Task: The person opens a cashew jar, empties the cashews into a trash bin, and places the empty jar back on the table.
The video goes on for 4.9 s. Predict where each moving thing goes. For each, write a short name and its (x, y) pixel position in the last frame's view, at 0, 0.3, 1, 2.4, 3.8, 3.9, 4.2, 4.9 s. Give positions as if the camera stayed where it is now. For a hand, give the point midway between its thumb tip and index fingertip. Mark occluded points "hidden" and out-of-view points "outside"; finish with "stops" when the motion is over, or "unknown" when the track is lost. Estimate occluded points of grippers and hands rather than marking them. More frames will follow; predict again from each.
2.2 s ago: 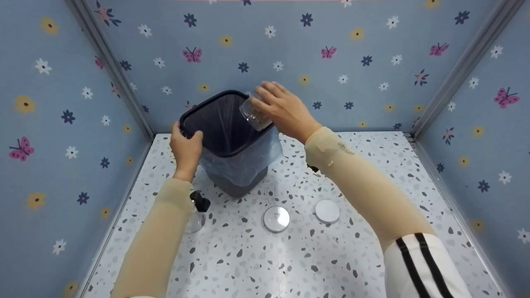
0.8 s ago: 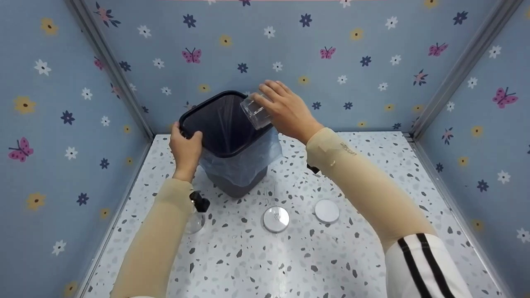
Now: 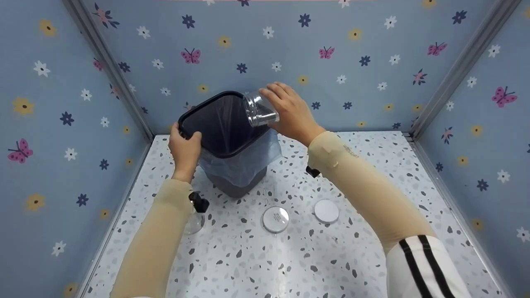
clear plastic jar: (263, 108) (263, 107) (268, 103) (282, 109) (296, 120) (297, 121) (299, 125) (304, 134)
right hand: (258, 103) (259, 103) (264, 101) (278, 108) (291, 121) (291, 121) (293, 125) (298, 134)

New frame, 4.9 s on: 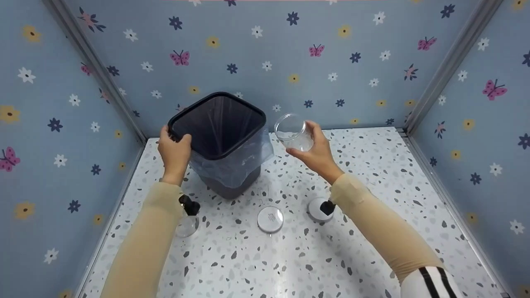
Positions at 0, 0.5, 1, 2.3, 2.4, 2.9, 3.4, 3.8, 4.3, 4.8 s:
clear plastic jar: (295, 133) (296, 138) (298, 143) (304, 155) (305, 157) (312, 162) (322, 165) (328, 168) (333, 171) (338, 174)
right hand: (289, 133) (290, 137) (292, 143) (298, 154) (299, 156) (307, 160) (316, 163) (323, 165) (327, 168) (333, 171)

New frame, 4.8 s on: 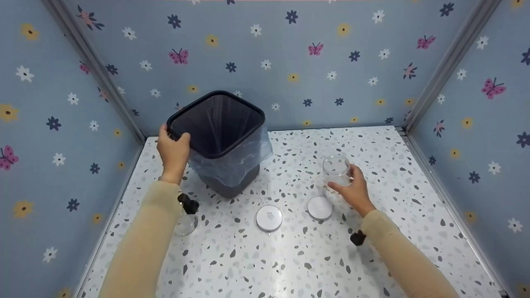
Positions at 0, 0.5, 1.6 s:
right hand: (332, 170) (336, 172) (339, 178)

